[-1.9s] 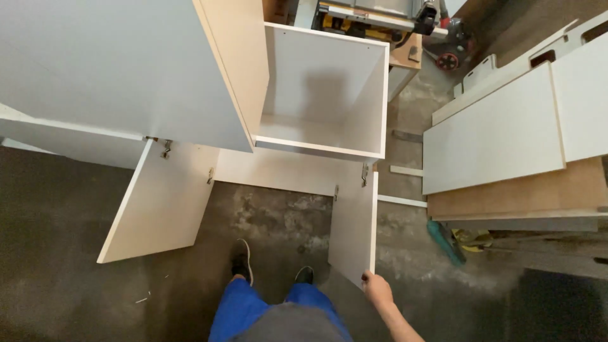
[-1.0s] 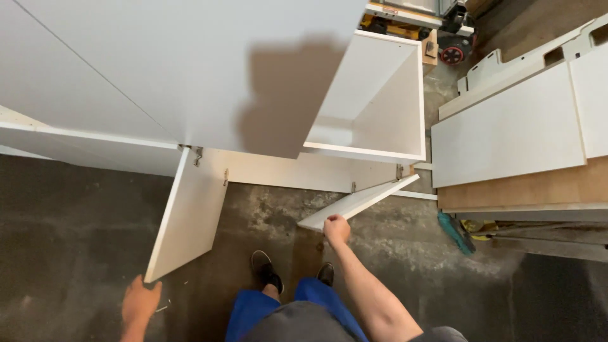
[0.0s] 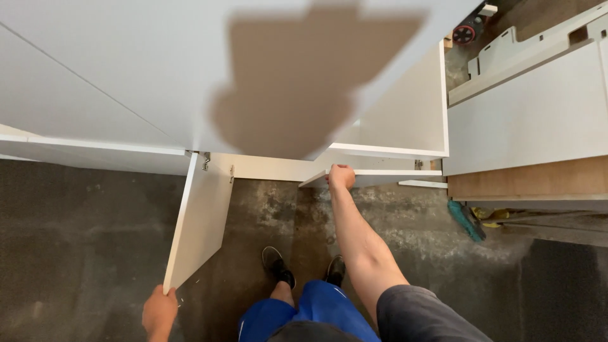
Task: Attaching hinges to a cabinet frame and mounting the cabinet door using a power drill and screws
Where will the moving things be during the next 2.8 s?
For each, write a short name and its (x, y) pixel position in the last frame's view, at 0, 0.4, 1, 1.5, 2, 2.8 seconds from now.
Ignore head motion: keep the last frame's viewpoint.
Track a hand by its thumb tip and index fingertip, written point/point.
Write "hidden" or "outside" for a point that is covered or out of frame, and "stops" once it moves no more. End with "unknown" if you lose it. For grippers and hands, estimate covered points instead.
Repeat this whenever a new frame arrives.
white hinged cabinet door: (201, 217) (201, 214) (220, 215) (237, 194) (249, 177) (256, 165)
left hand: (170, 288)/(168, 294) (170, 287)/(167, 297) (206, 280)/(195, 291) (265, 252)/(260, 258) (308, 200)/(311, 205) (315, 159)/(318, 167)
right hand: (336, 167)/(335, 167) (334, 163)/(343, 162) (397, 153)/(404, 153) (385, 138)/(403, 157) stops

